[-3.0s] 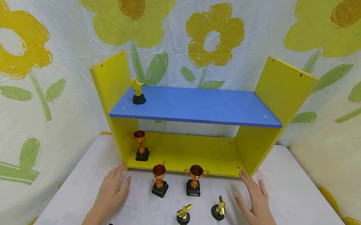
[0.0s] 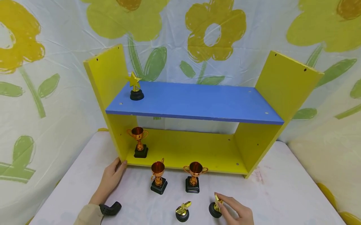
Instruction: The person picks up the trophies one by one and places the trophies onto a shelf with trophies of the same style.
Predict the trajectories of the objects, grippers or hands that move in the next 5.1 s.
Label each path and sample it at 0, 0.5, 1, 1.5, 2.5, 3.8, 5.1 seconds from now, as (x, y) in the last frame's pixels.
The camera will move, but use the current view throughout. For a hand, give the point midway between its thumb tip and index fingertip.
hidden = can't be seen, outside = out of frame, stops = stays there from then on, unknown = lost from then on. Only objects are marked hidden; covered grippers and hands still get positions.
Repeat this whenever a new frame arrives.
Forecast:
gold star trophy with round black base: (216, 206) (215, 206) (216, 206) (217, 205) (217, 204) (218, 203) (223, 195)
right hand: (221, 199) (222, 200) (223, 200) (225, 199) (226, 198) (227, 195) (233, 185)

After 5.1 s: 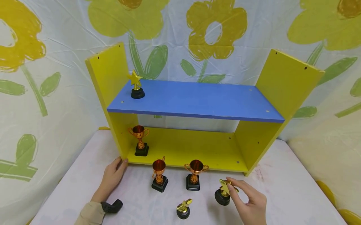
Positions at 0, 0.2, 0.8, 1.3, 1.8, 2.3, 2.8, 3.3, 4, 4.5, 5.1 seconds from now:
gold star trophy with round black base: (223, 193) (225, 191) (227, 187) (227, 184) (226, 180) (224, 177) (222, 173) (220, 169) (216, 164) (213, 159) (210, 156)
right hand: (233, 182) (234, 181) (238, 177) (239, 174) (236, 170) (234, 166) (233, 161) (230, 157) (224, 152) (221, 147) (217, 144)

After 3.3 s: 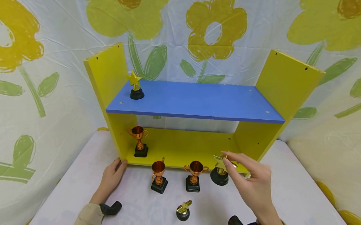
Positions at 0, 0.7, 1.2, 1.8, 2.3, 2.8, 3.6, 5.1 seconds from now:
gold star trophy with round black base: (221, 171) (216, 165) (213, 160) (210, 157) (208, 155) (207, 151) (205, 146) (201, 127)
right hand: (230, 158) (224, 153) (221, 148) (217, 145) (216, 142) (214, 138) (212, 132) (207, 111)

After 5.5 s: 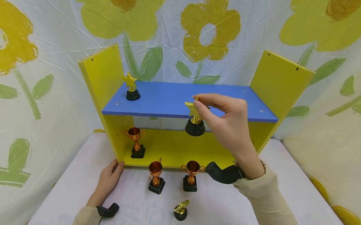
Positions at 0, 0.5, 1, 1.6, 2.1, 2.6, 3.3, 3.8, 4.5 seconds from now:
gold star trophy with round black base: (195, 119) (194, 112) (193, 105) (191, 101) (189, 100) (188, 97) (185, 92) stops
right hand: (201, 103) (200, 96) (199, 90) (198, 87) (196, 86) (194, 83) (191, 79) stops

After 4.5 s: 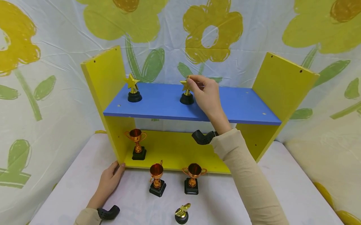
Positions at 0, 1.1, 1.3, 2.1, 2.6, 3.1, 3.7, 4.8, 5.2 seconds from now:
right hand: (193, 78) (203, 79) (206, 80) (204, 83) (204, 83) (206, 88) (206, 98) (213, 124) (213, 136)

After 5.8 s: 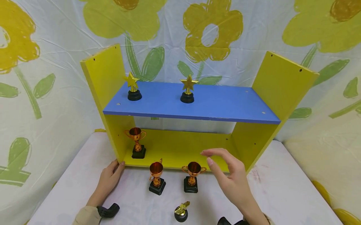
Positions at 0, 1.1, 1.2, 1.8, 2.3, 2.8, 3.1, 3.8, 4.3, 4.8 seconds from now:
right hand: (211, 157) (200, 173) (199, 175) (192, 184) (185, 197) (186, 204) (185, 207) stops

